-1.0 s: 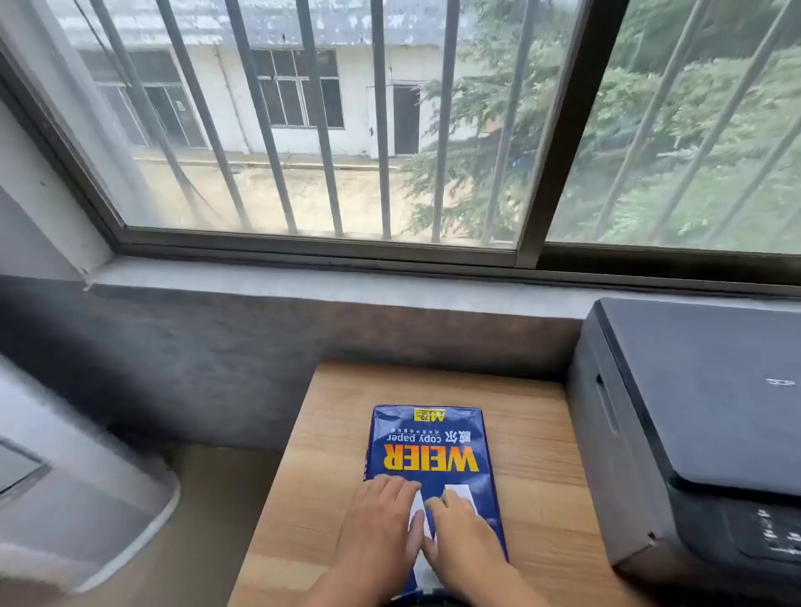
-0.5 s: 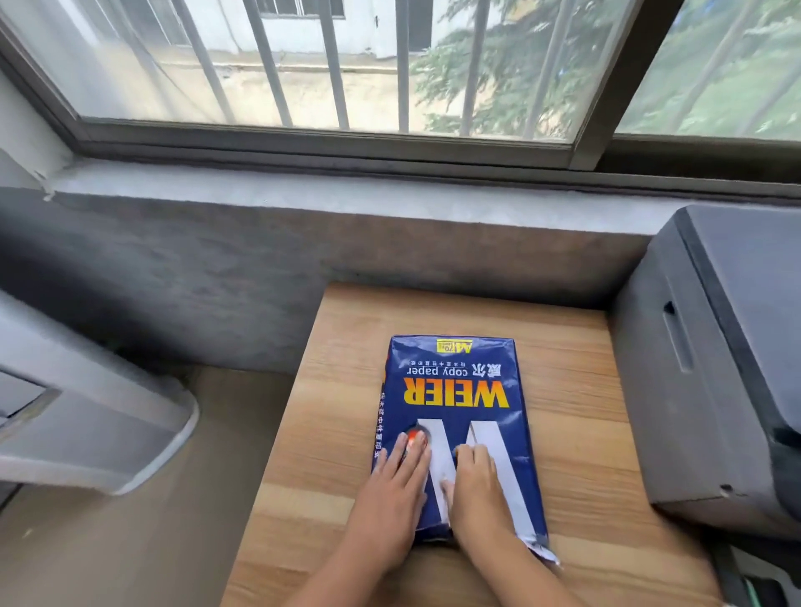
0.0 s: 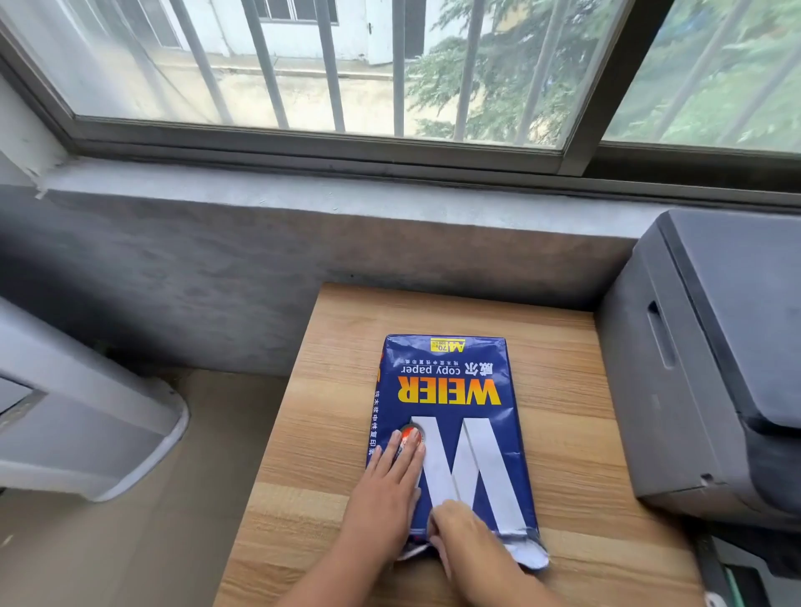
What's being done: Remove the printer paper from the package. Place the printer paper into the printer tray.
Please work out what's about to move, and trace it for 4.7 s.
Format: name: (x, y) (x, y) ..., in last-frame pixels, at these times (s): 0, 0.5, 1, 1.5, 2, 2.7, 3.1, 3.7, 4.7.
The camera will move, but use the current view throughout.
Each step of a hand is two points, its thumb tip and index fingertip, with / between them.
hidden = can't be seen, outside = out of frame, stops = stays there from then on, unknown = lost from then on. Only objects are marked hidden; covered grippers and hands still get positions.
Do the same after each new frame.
stack of white printer paper: hidden hidden hidden (479, 539) (475, 538) outside outside outside outside
left hand: (417, 482)/(420, 444) (446, 550)/(450, 499) (445, 524)/(442, 509) (446, 533)/(450, 499) (441, 526)/(444, 484) (439, 536)/(410, 470) (384, 561)/(368, 533) outside/(377, 595) outside
right hand: (429, 508)/(422, 513) outside/(433, 590) (512, 544)/(529, 530) (514, 530)/(521, 536) (507, 543)/(515, 523) outside (514, 586)/(524, 534) outside/(528, 549) outside

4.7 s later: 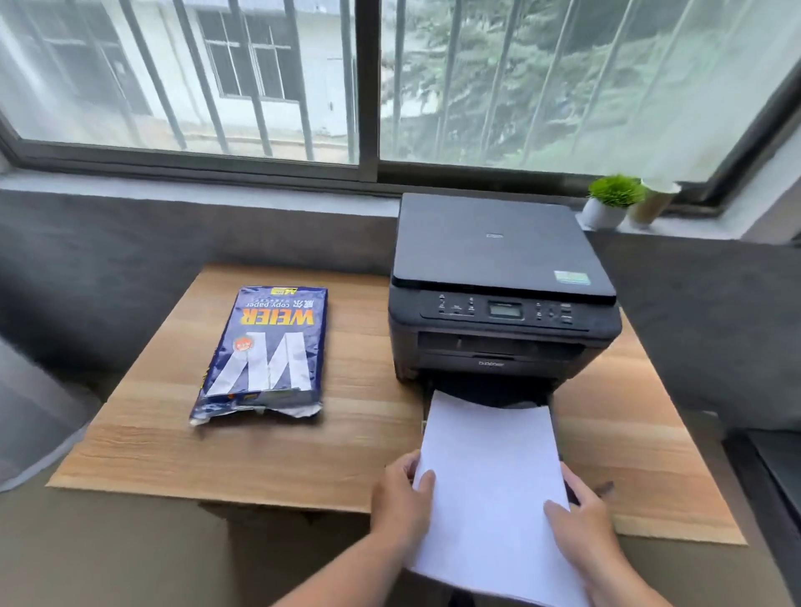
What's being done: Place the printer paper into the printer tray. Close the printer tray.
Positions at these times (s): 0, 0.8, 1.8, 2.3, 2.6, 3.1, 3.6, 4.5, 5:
stack of white printer paper: (491, 493) (501, 422) (496, 415) (497, 415) (495, 417) (496, 417) (494, 416) hidden hidden
black printer paper tray: (489, 395) (489, 395) (489, 395) (489, 395) (489, 395) (489, 395) (499, 431) (495, 379) (493, 378)
left hand: (428, 473)/(432, 458) (455, 409)/(444, 401) (451, 422)/(441, 406) (466, 427)/(448, 408) (445, 417)/(433, 412) (446, 417)/(438, 416) (449, 420)/(435, 411) (470, 432)/(457, 394) (471, 430)/(457, 390)
right hand: (554, 514)/(555, 472) (538, 411)/(538, 391) (548, 429)/(554, 434) (548, 431)/(551, 438) (547, 431)/(551, 437) (550, 431)/(550, 436) (547, 430)/(548, 436) (513, 453)/(523, 402) (507, 437)/(521, 403)

